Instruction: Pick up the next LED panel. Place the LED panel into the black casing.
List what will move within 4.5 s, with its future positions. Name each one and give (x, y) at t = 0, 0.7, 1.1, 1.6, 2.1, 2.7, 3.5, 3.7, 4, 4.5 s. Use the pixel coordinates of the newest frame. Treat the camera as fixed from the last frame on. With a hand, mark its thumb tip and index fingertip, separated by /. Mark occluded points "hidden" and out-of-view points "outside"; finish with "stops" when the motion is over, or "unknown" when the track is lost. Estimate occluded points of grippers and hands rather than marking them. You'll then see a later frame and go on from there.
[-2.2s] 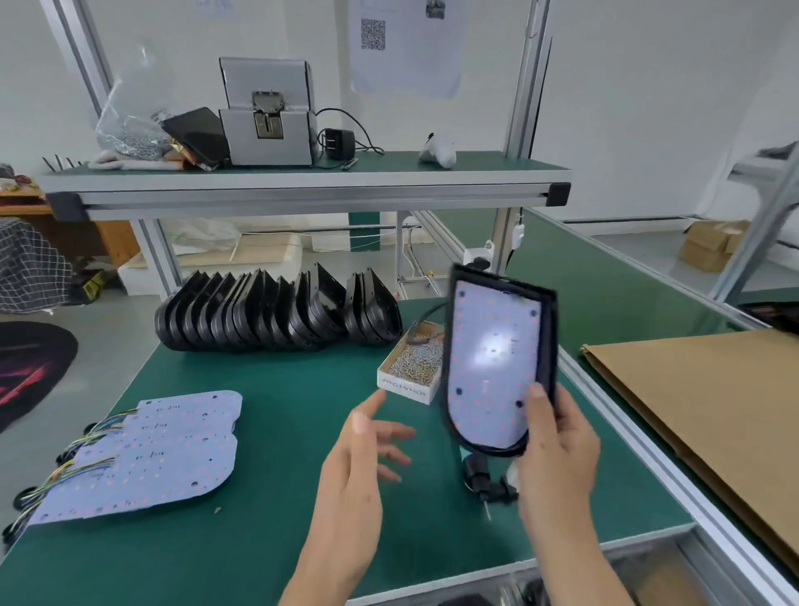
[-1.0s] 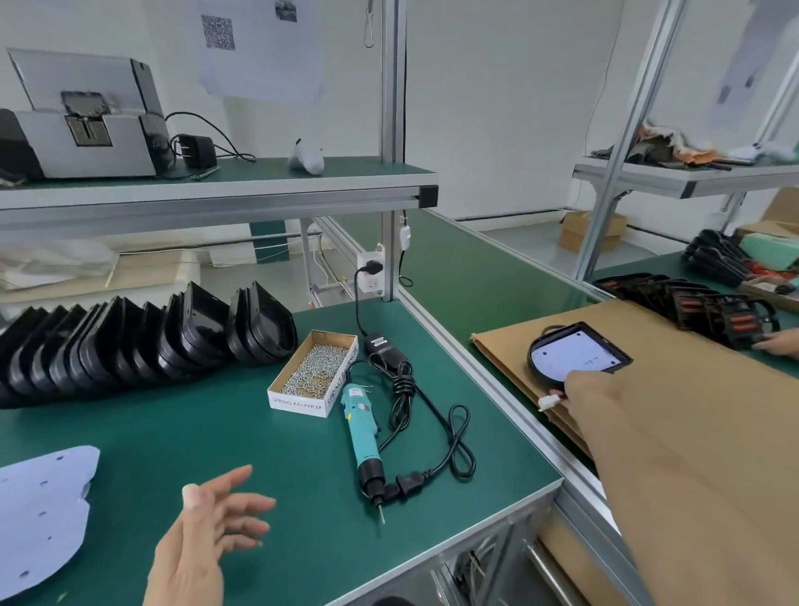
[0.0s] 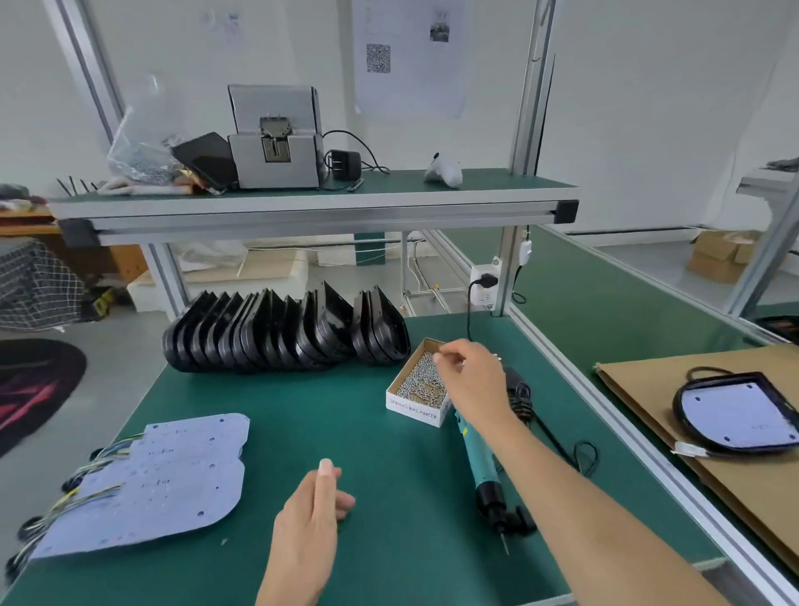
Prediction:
black plastic casing: (392, 324) (388, 318) (393, 306) (343, 400) (340, 461) (339, 491) (328, 478) stops
white LED panel with cable: (147, 507) (147, 507) (147, 507) (147, 507) (147, 507) (147, 507) (151, 523) (152, 527) (152, 528) (102, 528)
left hand: (318, 461)/(346, 473) (309, 457)/(333, 465) (314, 443)/(337, 458) (321, 413)/(335, 417) (299, 475)/(330, 473) (232, 493)/(232, 519) (139, 536)/(142, 507) (93, 555)/(100, 513) (69, 561)/(63, 519) outside/(47, 535)
right hand: (438, 355)/(436, 354) (386, 342)/(391, 337) (397, 327)/(397, 326) (355, 471)/(346, 461) (370, 455)/(379, 476) (364, 474)/(380, 503) (134, 473)/(129, 476) (93, 495)/(105, 496) (100, 498)/(104, 494) (35, 468)/(42, 470)

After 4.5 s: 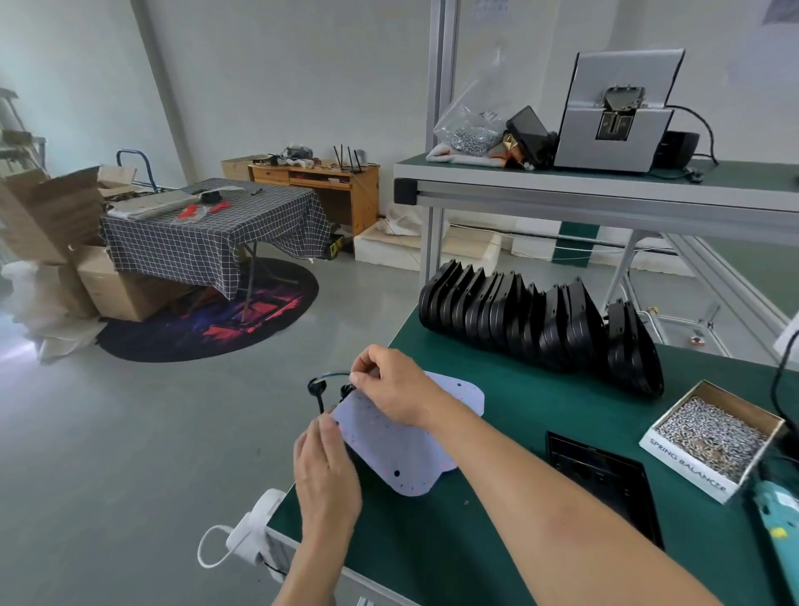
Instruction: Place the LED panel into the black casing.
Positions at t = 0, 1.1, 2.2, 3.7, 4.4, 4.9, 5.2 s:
black plastic casing: (605, 492) (605, 492) (605, 492) (629, 484) (597, 464) (647, 391) (753, 286)
white LED panel with cable: (390, 442) (544, 413) (688, 548) (722, 541) (744, 580) (737, 551) (737, 453)
left hand: (323, 422)/(352, 427) (350, 283)/(341, 317) (638, 293)/(604, 296) (614, 449)/(601, 433) (573, 448)/(574, 436) (518, 409)/(554, 438) (606, 454)/(594, 497)
right hand: (355, 373)/(357, 377) (552, 315)/(535, 317) (604, 398)/(610, 426) (622, 421)/(616, 423) (652, 427)/(669, 417) (696, 405)/(682, 417) (788, 318)/(792, 337)

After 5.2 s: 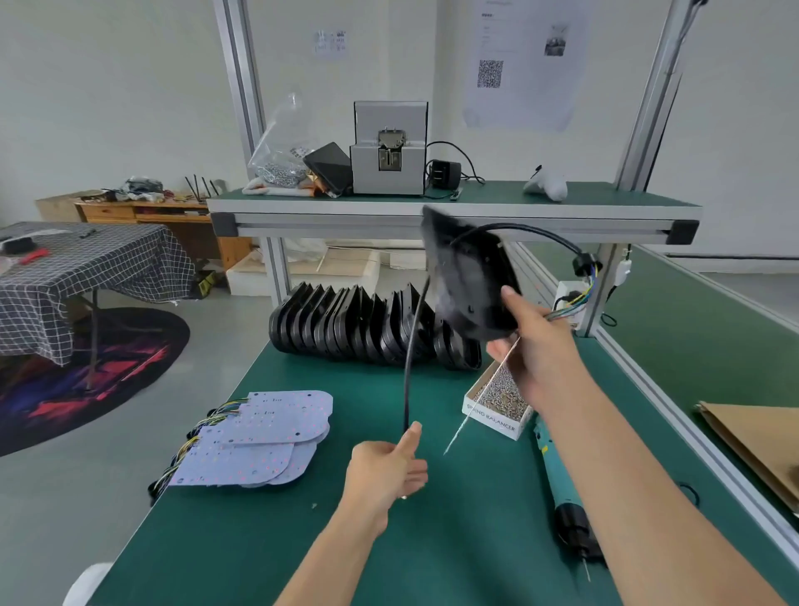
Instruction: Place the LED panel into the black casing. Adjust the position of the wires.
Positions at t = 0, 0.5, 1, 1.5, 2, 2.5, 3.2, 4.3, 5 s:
black plastic casing: (472, 275) (444, 305) (407, 359) (395, 388) (391, 389) (395, 389) (400, 391) (406, 387) (400, 384)
white LED panel with cable: (481, 397) (505, 415) (487, 467) (471, 477) (457, 477) (449, 471) (444, 470) (428, 456) (441, 476)
left hand: (419, 426)/(417, 465) (390, 375)/(340, 348) (373, 320)/(390, 329) (365, 351)/(360, 342) (367, 357)/(364, 356) (373, 351)/(372, 349) (376, 344)/(386, 348) (386, 350)/(392, 331) (377, 357)/(388, 346)
right hand: (496, 294)/(498, 307) (474, 300)/(469, 319) (436, 364)/(433, 376) (414, 400)/(438, 338) (403, 361)/(408, 334) (411, 351)/(406, 327) (391, 348)/(397, 354) (403, 346)/(399, 354) (419, 356)/(416, 346)

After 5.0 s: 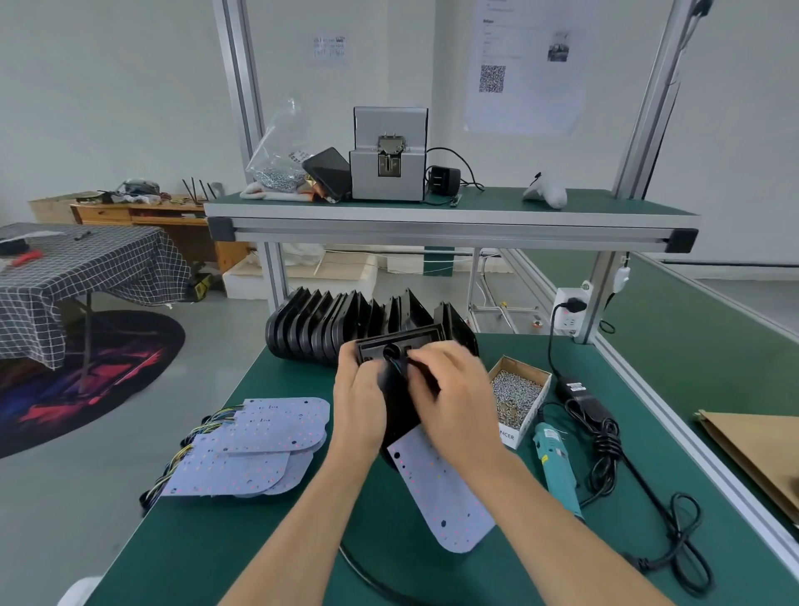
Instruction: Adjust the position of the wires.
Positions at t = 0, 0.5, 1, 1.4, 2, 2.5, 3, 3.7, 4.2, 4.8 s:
black plastic casing: (399, 394) (399, 391) (399, 413) (409, 413) (412, 421) (422, 417) (429, 412) (431, 404) (435, 424) (434, 415)
white LED panel with cable: (441, 487) (433, 479) (434, 428) (415, 412) (413, 425) (425, 420) (429, 413) (431, 407) (435, 427) (434, 417)
left hand: (376, 365)/(387, 354) (368, 362)/(366, 353) (377, 364)/(385, 355) (376, 362)/(377, 367) (367, 359)/(364, 364) (366, 347)/(412, 356) (408, 392)/(418, 370) (407, 366)/(397, 351) (407, 367)/(410, 359) (410, 364)/(406, 362)
right hand: (418, 365)/(415, 354) (446, 430)/(455, 414) (460, 385)/(457, 394) (447, 372)/(443, 377) (438, 385)/(451, 390) (450, 382)/(439, 376) (449, 379)/(445, 377) (451, 373)/(453, 378) (455, 354)/(471, 389) (449, 356)/(453, 377)

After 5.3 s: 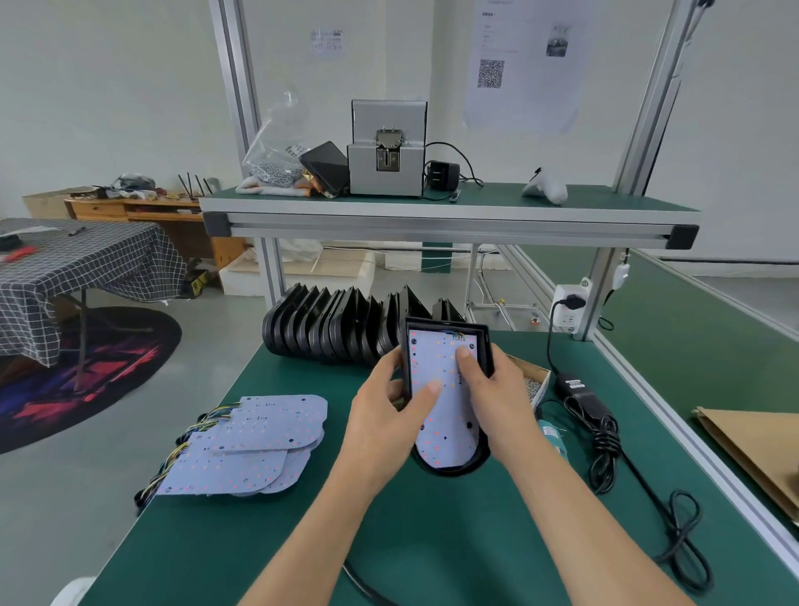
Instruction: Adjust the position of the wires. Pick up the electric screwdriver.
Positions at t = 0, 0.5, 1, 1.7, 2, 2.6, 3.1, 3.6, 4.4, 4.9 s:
black plastic casing: (447, 396) (496, 405) (489, 435) (428, 411) (446, 442) (436, 434) (444, 440) (441, 444) (449, 414) (454, 412)
left hand: (429, 379)/(424, 348) (405, 383)/(387, 346) (424, 365)/(404, 382) (427, 358)/(433, 362) (425, 349)/(425, 363) (441, 355)/(443, 368) (444, 344)/(447, 359) (430, 343)/(434, 358) (436, 369)/(426, 395) (445, 368)/(434, 386)
right hand: (460, 350)/(451, 350) (459, 392)/(439, 380) (457, 424)/(437, 424) (442, 366)/(436, 329) (436, 363)/(423, 340) (452, 386)/(440, 376) (457, 398)/(442, 378) (445, 395)/(439, 373) (450, 387)/(449, 361) (460, 379)/(458, 363)

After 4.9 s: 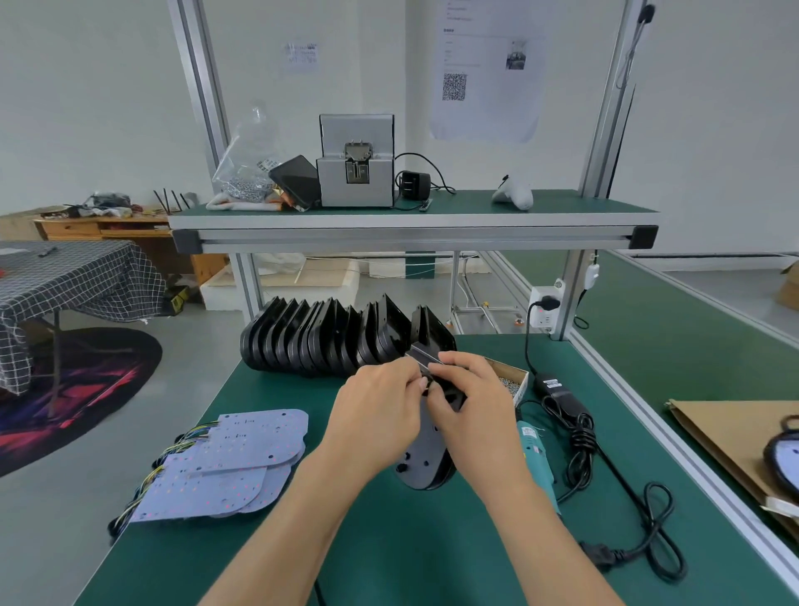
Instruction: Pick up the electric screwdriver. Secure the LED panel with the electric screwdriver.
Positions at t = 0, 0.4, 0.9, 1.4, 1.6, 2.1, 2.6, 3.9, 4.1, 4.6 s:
black plastic casing: (428, 419) (434, 425) (425, 428) (441, 417) (453, 428) (459, 447) (448, 441) (436, 436) (436, 436) (434, 447)
left hand: (418, 375)/(407, 394) (424, 381)/(412, 400) (407, 377)/(406, 403) (402, 362)/(403, 389) (404, 375)/(407, 398) (416, 391)/(423, 395) (420, 389)/(418, 373) (411, 385)/(413, 375) (409, 384)/(414, 375) (407, 390)/(408, 369)
right hand: (434, 386)/(431, 370) (441, 391)/(437, 376) (434, 389)/(447, 359) (445, 389)/(453, 341) (456, 382)/(453, 342) (453, 379)/(434, 347) (458, 364)/(436, 336) (437, 377)/(426, 332) (435, 374)/(426, 331) (450, 379)/(421, 345)

